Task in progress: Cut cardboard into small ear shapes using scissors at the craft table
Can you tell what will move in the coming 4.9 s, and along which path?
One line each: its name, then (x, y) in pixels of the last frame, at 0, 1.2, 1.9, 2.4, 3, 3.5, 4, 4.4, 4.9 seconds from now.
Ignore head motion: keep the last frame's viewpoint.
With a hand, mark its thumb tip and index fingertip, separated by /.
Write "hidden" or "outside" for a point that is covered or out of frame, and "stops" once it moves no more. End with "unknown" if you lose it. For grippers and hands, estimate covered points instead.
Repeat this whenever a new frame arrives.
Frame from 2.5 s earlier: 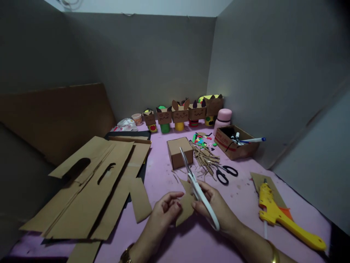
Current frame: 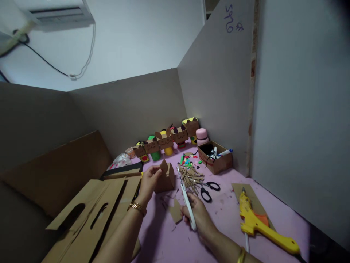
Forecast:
white-handled scissors: (185, 197) (184, 199) (184, 199) (184, 197) (168, 231) (177, 215) (172, 225) (179, 211) (178, 206)
right hand: (179, 207)/(179, 196) (179, 209)/(179, 197) (179, 209)/(179, 196) (178, 206)/(179, 197) (167, 231)/(165, 248) (171, 218)/(166, 227) (166, 234)/(169, 244) (172, 212)/(170, 221) (175, 204)/(172, 214)

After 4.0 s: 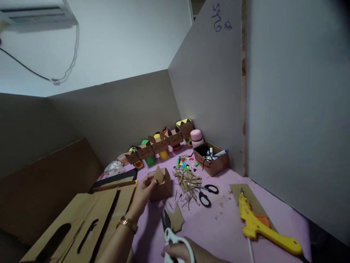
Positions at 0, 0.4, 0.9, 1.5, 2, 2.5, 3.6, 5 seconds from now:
white-handled scissors: (171, 238) (178, 221) (177, 216) (168, 241) (182, 219) (177, 216) (176, 217) (170, 238)
ear-shaped cardboard piece: (159, 175) (159, 175) (159, 174) (159, 175) (159, 174) (159, 176) (158, 178) (134, 188)
left hand: (159, 179)/(158, 176) (159, 179)/(158, 176) (159, 179)/(158, 176) (159, 179)/(158, 176) (160, 178)/(158, 175) (159, 180)/(158, 177) (158, 183)/(158, 183) (136, 195)/(137, 191)
right hand: (165, 251)/(168, 261) (170, 224)/(169, 233) (173, 215)/(170, 226) (162, 256)/(169, 261) (175, 218)/(174, 226) (172, 213)/(173, 221) (169, 217)/(170, 222) (175, 255)/(170, 233)

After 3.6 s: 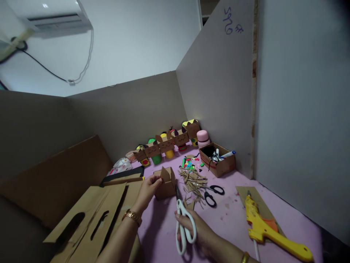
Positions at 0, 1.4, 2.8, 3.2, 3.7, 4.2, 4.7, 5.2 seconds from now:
white-handled scissors: (182, 213) (174, 235) (179, 247) (178, 253) (182, 251) stops
ear-shaped cardboard piece: (165, 175) (143, 182) (126, 250) (135, 248) (147, 244) (168, 217) (176, 226) (167, 220)
short cardboard strip: hidden (131, 259) (131, 259) (142, 245) (154, 230) (188, 209) (186, 211) (180, 216)
left hand: (165, 179)/(164, 180) (145, 189)/(146, 185) (127, 256)/(125, 259) unknown
right hand: (176, 212)/(175, 218) (180, 249)/(175, 228) (193, 250)/(187, 243) (193, 254)/(184, 243) (184, 249)/(180, 238) (188, 201)/(191, 209) (184, 206)/(187, 213) (189, 199)/(191, 207)

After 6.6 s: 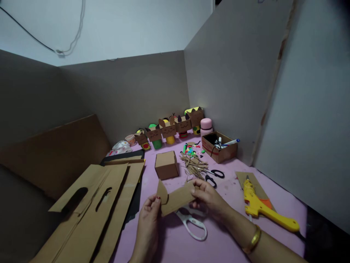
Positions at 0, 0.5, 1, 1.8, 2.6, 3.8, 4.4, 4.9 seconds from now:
white-handled scissors: (187, 218) (187, 218) (187, 218) (187, 218) (173, 206) (193, 185) (190, 187) (190, 186)
ear-shaped cardboard piece: (162, 193) (178, 200) (167, 202) (158, 221) (137, 221) hidden (163, 185) (167, 189)
short cardboard strip: (178, 198) (184, 191) (185, 195) (161, 199) (134, 199) (149, 176) (156, 170) (158, 173)
left hand: (164, 197)/(162, 195) (178, 205)/(176, 207) (167, 204)/(164, 202) (166, 201)/(164, 211) (143, 198)/(139, 203) (157, 175)/(154, 177) (166, 169)/(167, 175) (166, 171)/(171, 175)
right hand: (189, 191)/(189, 190) (184, 192)/(185, 201) (187, 189)/(189, 199) (184, 207)/(184, 204) (185, 225)/(176, 207) (182, 203)/(178, 189) (184, 199)/(180, 191) (185, 196)/(181, 188)

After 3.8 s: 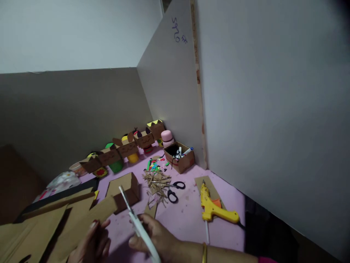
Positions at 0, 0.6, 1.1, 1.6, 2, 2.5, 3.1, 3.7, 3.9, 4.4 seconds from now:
white-handled scissors: (137, 223) (129, 229) (127, 229) (129, 227) (129, 226) (128, 227) (129, 224) (127, 226) (128, 225) (144, 219)
ear-shaped cardboard piece: hidden (106, 232) (114, 235) (117, 234) (118, 234) (118, 235) (118, 236) (121, 235) (121, 234) (109, 250)
short cardboard strip: (87, 225) (97, 214) (102, 216) (104, 215) (106, 214) (106, 214) (110, 214) (114, 213) (116, 212) (108, 224)
left hand: (103, 219)/(98, 222) (110, 209)/(115, 215) (113, 210)/(122, 212) (115, 210)/(124, 212) (117, 210)/(124, 213) (117, 211)/(124, 212) (120, 209)/(129, 213) (125, 208)/(131, 212) (126, 209)/(132, 214) (117, 223)/(116, 233)
right hand: (126, 252)/(130, 228) (130, 245)/(133, 230) (132, 239)/(135, 225) (133, 237)/(136, 226) (133, 236)/(137, 228) (132, 240)/(137, 230) (134, 234)/(139, 228) (132, 239)/(139, 229) (132, 237)/(140, 232) (146, 220)/(150, 207)

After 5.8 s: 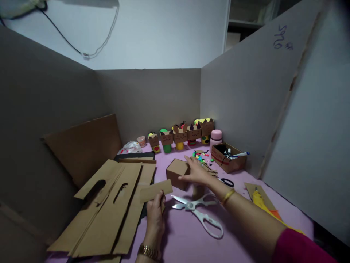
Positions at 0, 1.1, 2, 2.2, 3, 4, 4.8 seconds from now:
ear-shaped cardboard piece: hidden (183, 211) (194, 200) (193, 198) (195, 217) (193, 202) (190, 200)
short cardboard strip: hidden (198, 187) (202, 185) (200, 186) (191, 201) (188, 190) (184, 190)
right hand: (181, 181)/(185, 158) (197, 194)/(196, 191) (199, 192)/(197, 196) (200, 189)/(194, 198) (196, 208)/(191, 221) (192, 215)/(188, 192) (192, 210)/(192, 214)

